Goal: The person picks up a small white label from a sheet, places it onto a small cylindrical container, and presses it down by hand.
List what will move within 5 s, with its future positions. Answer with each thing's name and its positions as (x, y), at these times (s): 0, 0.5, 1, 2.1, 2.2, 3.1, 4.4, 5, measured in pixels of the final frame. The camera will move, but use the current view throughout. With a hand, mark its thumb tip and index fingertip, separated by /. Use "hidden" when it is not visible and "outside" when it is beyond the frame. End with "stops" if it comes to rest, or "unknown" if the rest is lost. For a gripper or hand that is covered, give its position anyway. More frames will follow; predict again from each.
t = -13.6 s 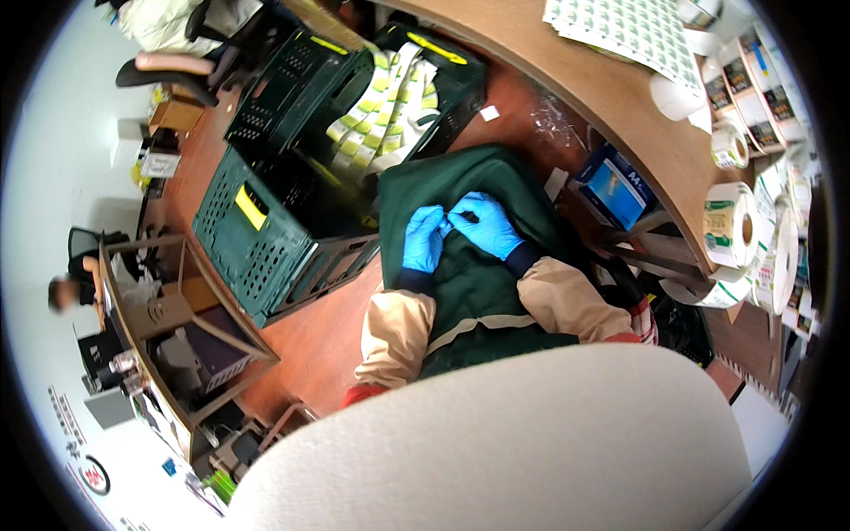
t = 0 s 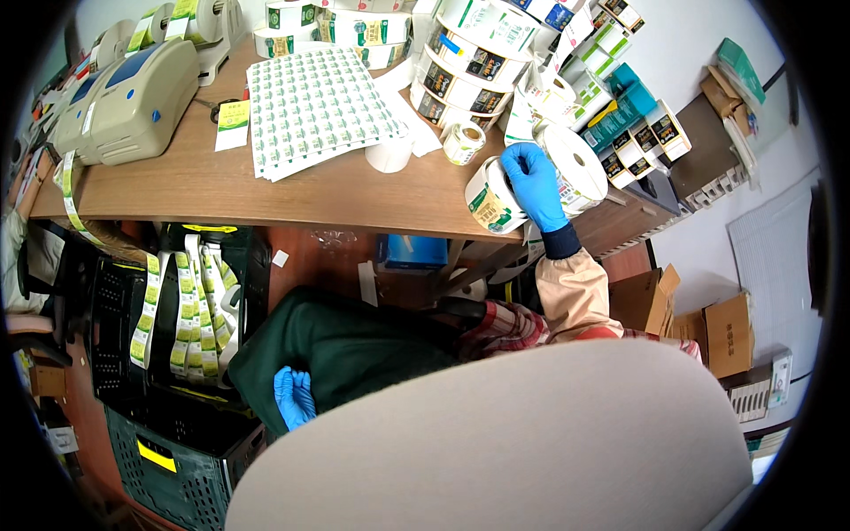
right hand: (508, 158)/(508, 160) (500, 167)/(502, 164) (519, 165)/(522, 158) (293, 348)/(286, 342) (294, 348)/(286, 343) (295, 352)/(290, 350) (294, 317)/(279, 323) (291, 350)/(285, 355)

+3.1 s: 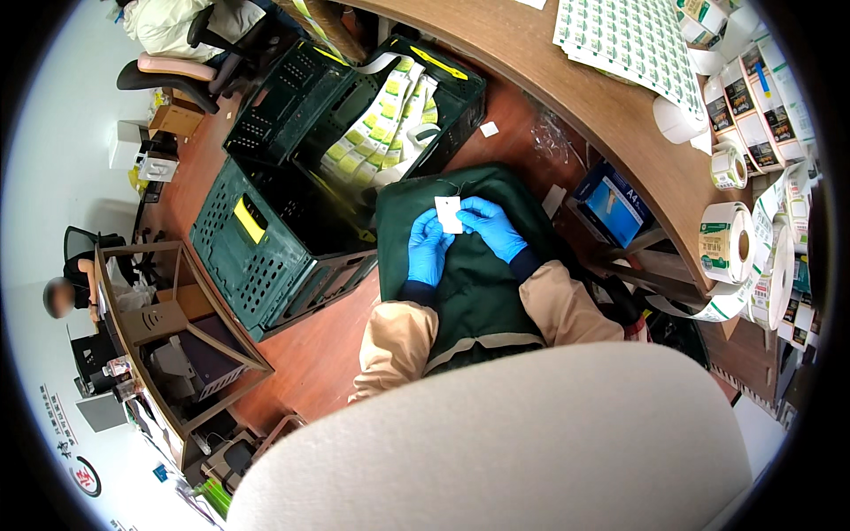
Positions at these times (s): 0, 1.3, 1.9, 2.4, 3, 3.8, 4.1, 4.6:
left hand: (438, 223)/(438, 211) (435, 227)/(428, 213) (433, 228)/(429, 220) (436, 228)/(437, 219) (447, 239)/(434, 213) (440, 228)/(436, 216) stops
right hand: (459, 216)/(455, 212) (483, 187)/(463, 183) (457, 213)/(448, 212) (455, 220)/(444, 213) (461, 212)/(452, 208) (455, 228)/(446, 214) (455, 223)/(448, 215) (455, 220)/(450, 216)

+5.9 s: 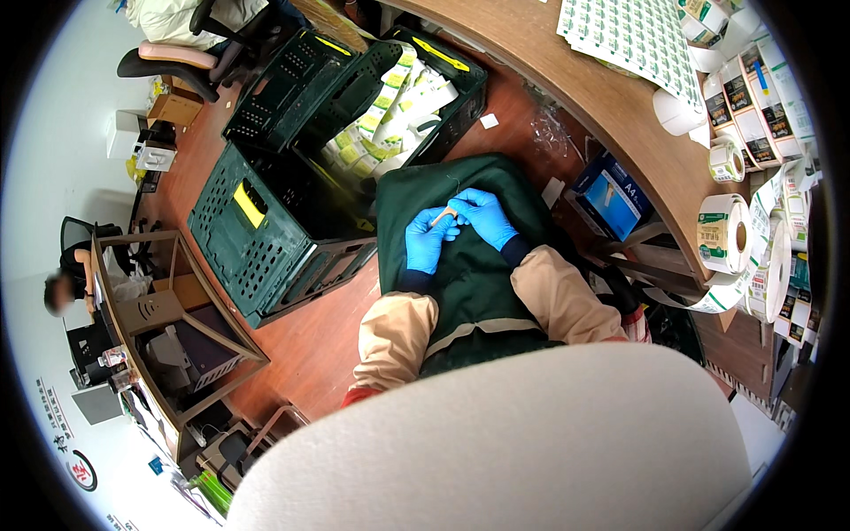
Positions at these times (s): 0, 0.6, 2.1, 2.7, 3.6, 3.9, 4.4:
small white paper tag with tan back: (445, 214) (443, 209) (451, 204) (453, 201) (454, 199) (452, 206) (452, 208)

